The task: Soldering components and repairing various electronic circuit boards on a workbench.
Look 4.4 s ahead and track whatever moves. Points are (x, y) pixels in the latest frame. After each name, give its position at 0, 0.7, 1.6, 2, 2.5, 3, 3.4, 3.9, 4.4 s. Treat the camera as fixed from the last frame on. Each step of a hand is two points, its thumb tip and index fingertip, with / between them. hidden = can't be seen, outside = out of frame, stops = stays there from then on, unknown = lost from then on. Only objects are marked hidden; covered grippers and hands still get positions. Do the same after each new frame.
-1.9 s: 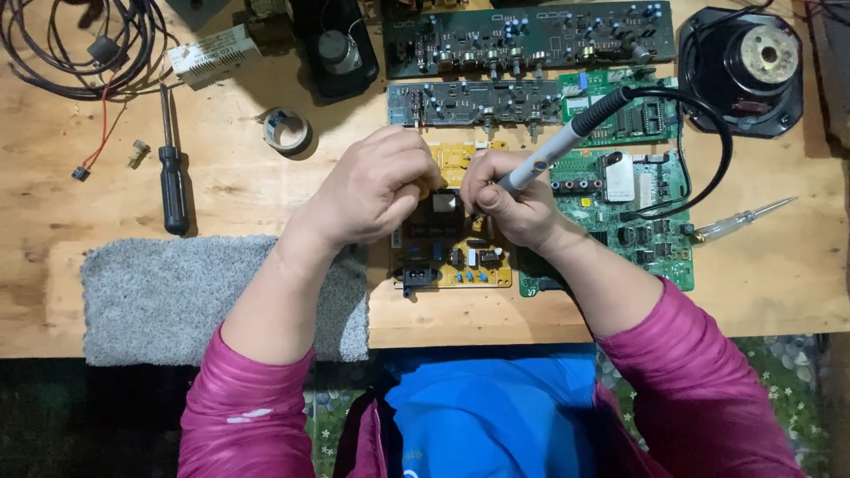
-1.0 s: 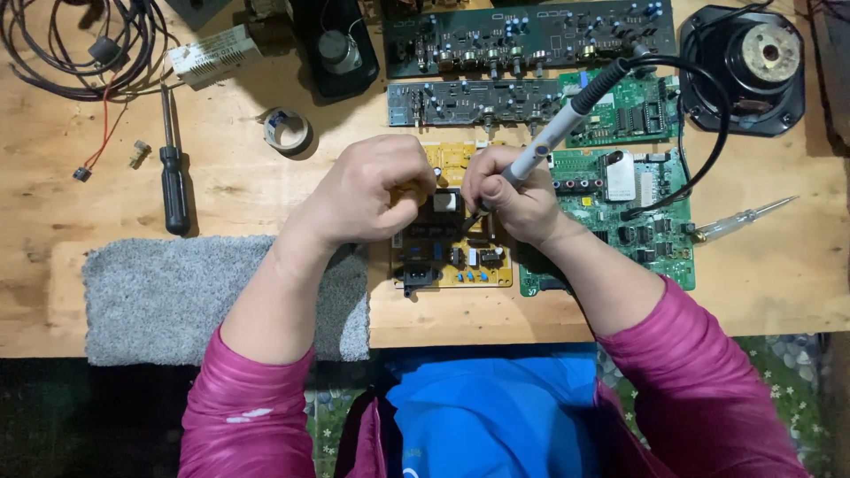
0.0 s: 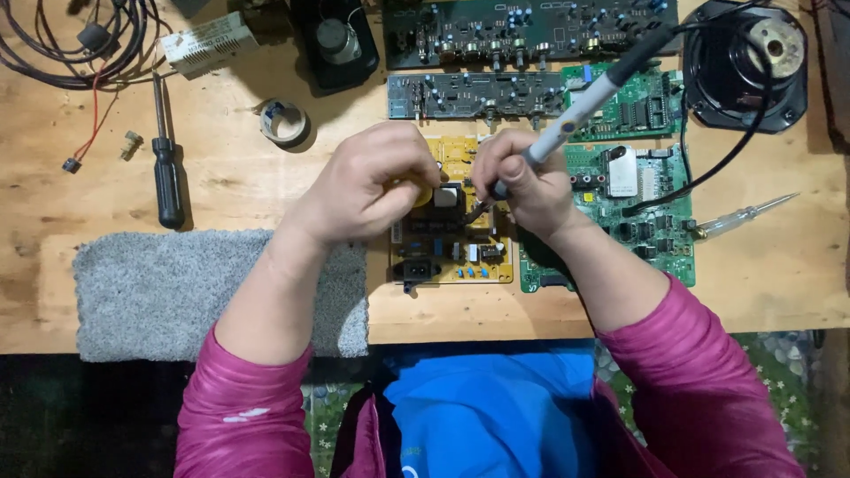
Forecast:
grey soldering iron: (564, 126) (559, 117) (534, 270) (527, 271) (520, 278) (518, 274) (521, 266) (523, 253) (532, 266)
yellow solder wire spool: (416, 191) (380, 181) (373, 187) (377, 187) (378, 188) (379, 187) (377, 186) (376, 186) (356, 181)
left hand: (412, 182)/(432, 192) (387, 171)/(400, 176) (370, 190)/(391, 194) (371, 193)/(391, 196) (378, 189)/(396, 192) (380, 190)/(393, 190) (379, 189)/(393, 191) (378, 188)/(390, 189) (359, 185)/(372, 187)
right hand: (509, 158)/(484, 185) (507, 147)/(481, 176) (453, 291)/(448, 260) (441, 288)/(442, 261) (435, 293)/(438, 266) (436, 289)/(437, 265) (439, 287)/(438, 260) (441, 276)/(436, 256) (447, 286)/(438, 258)

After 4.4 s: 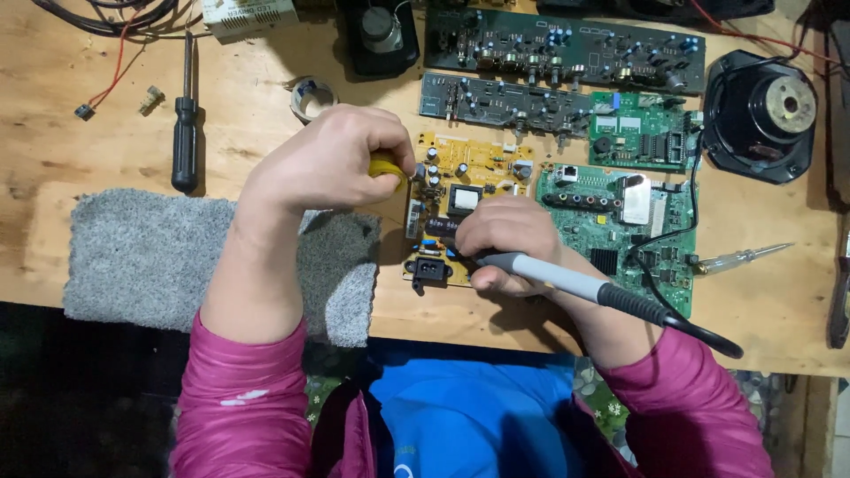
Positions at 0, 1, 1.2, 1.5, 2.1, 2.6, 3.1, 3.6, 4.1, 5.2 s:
grey soldering iron: (555, 276) (557, 221) (559, 218) (559, 217) (561, 203) (572, 205) (556, 249) (538, 280) (548, 277) (567, 246)
yellow solder wire spool: (385, 170) (376, 170) (380, 173) (383, 175) (380, 173) (368, 170) stops
left hand: (388, 174)/(400, 178) (384, 176)/(390, 174) (390, 179)/(394, 175) (391, 181)/(397, 178) (390, 178)/(395, 176) (377, 175)/(383, 175) (380, 183)/(384, 183) (378, 185)/(383, 184) (367, 182)/(376, 184) (377, 183)/(384, 181)
right hand: (470, 285)/(458, 257) (474, 241)/(459, 238) (474, 236)/(461, 234) (474, 234)/(460, 231) (478, 219)/(462, 218) (505, 210)/(477, 208) (468, 262)/(451, 245) (450, 289)/(441, 263) (458, 284)/(447, 258) (479, 262)/(460, 250)

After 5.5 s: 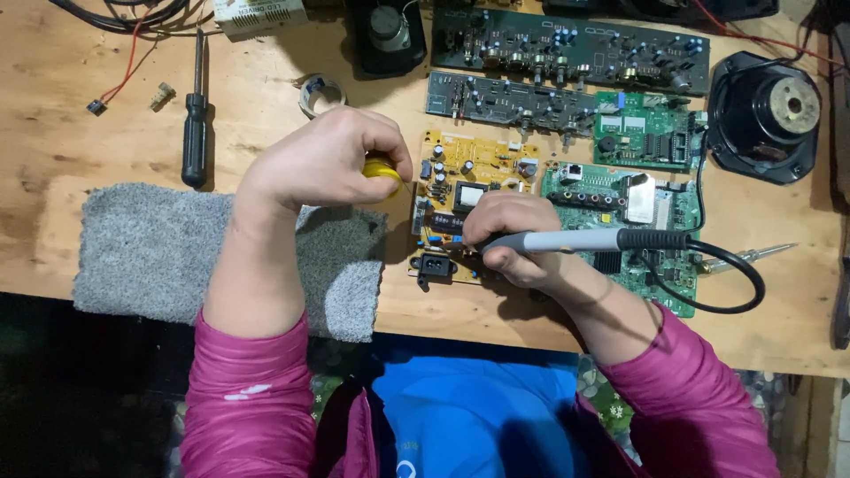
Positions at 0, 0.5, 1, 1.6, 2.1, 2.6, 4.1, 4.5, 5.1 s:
grey soldering iron: (570, 240) (559, 239) (557, 241) (589, 227) (584, 225) (571, 225) stops
yellow solder wire spool: (381, 173) (392, 191) (392, 194) (384, 189) (385, 190) (393, 195) (382, 192) stops
left hand: (391, 183)/(398, 181) (400, 197)/(410, 196) (398, 201)/(407, 202) (395, 198)/(405, 200) (395, 202)/(403, 202) (399, 203)/(407, 203) (391, 205)/(398, 202) stops
right hand: (486, 256)/(466, 246) (478, 258)/(459, 248) (476, 261)/(457, 249) (509, 253)/(477, 243) (504, 255)/(474, 248) (492, 256)/(468, 251) stops

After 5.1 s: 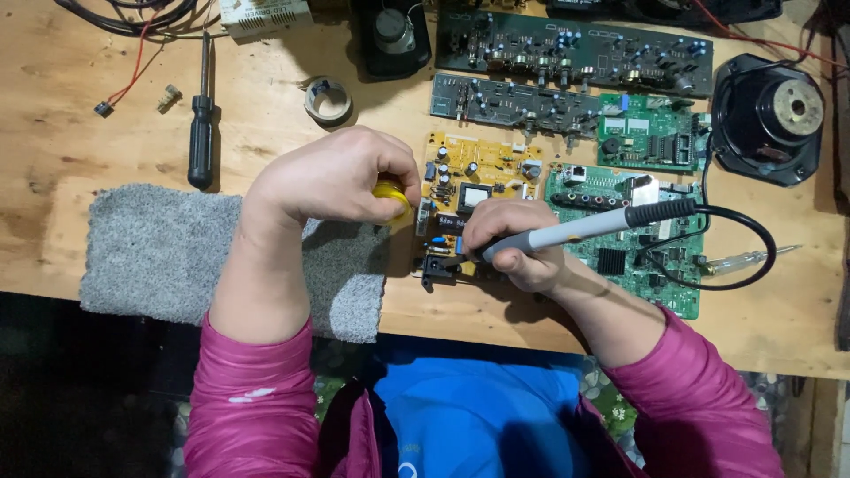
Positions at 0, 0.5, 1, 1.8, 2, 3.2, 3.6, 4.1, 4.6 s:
grey soldering iron: (575, 228) (578, 229) (587, 225) (587, 223) (582, 223) (607, 212) (628, 203) (603, 200) (658, 238)
yellow solder wire spool: (390, 195) (389, 195) (389, 191) (393, 193) (398, 198) (398, 188) (418, 211) (420, 209) (419, 203)
left hand: (397, 205)/(406, 204) (399, 205)/(405, 204) (398, 199)/(409, 199) (403, 203)/(409, 202) (405, 205)/(411, 204) (411, 199)/(420, 196) (426, 216)/(435, 214) stops
right hand: (498, 259)/(468, 250) (502, 258)/(471, 248) (511, 255)/(477, 246) (514, 251)/(479, 243) (509, 254)/(475, 246) (531, 244)/(492, 236) (548, 235)/(506, 230) (524, 235)/(495, 237) (545, 251)/(530, 252)

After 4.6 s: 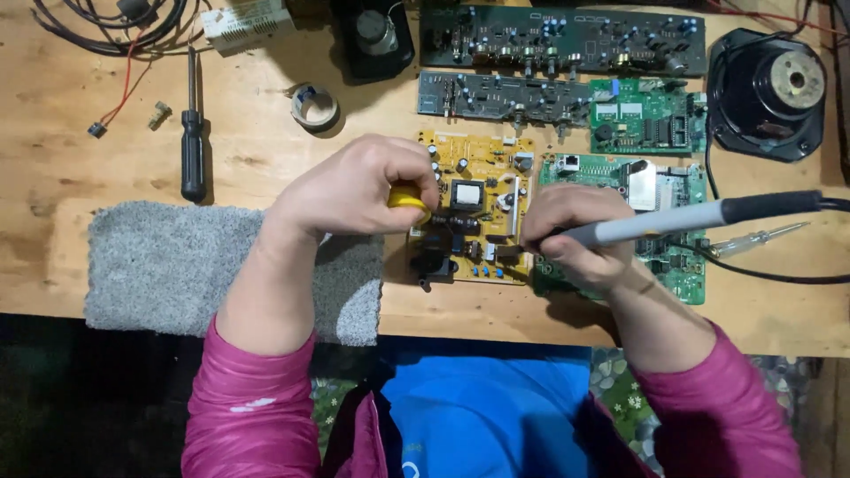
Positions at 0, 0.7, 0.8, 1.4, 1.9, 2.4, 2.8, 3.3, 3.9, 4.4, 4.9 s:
grey soldering iron: (648, 224) (640, 234) (636, 235) (618, 218) (641, 232) (624, 241) (661, 224) (634, 223) stops
right hand: (533, 244)/(521, 246) (533, 247)/(516, 246) (530, 244)/(514, 245) (526, 230)/(506, 228) (550, 246)/(519, 234) (527, 252)/(506, 239) (569, 239)/(532, 229) (553, 241)/(516, 229) (555, 242)/(516, 229) (565, 244)/(519, 226) (563, 250)/(517, 232)

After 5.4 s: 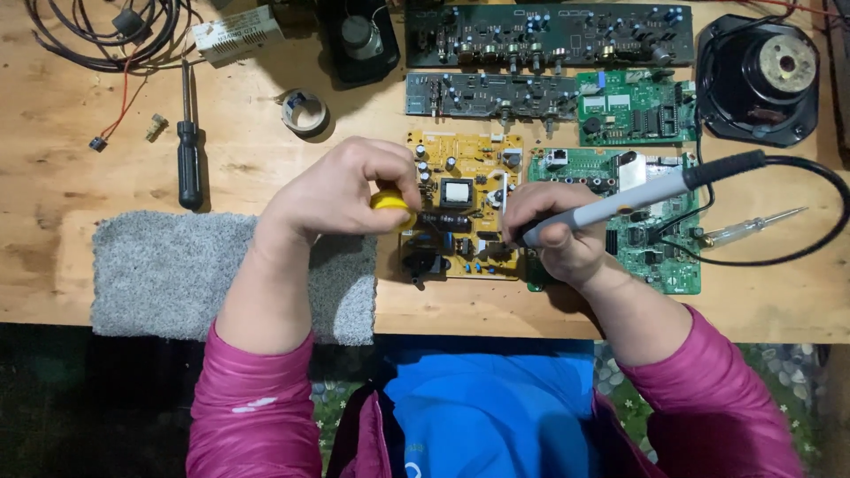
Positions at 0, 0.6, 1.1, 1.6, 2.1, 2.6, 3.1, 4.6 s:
grey soldering iron: (622, 202) (581, 216) (585, 227) (577, 239) (577, 240) (577, 240) (578, 240) (550, 223)
yellow solder wire spool: (392, 206) (413, 215) (411, 217) (415, 223) (421, 253) hidden hidden hidden
left hand: (406, 214)/(415, 211) (420, 223)/(428, 222) (421, 224)/(428, 223) (424, 229)/(429, 232) (430, 247)/(437, 253) (455, 257)/(460, 271) (453, 260)/(450, 273) (479, 268)/(453, 275)
right hand: (553, 235)/(508, 225) (508, 246)/(487, 248) (506, 253)/(488, 252) (499, 260)/(484, 257) (498, 262)/(484, 256) (499, 263)/(485, 257) (499, 262)/(487, 257) (477, 240)/(477, 240)

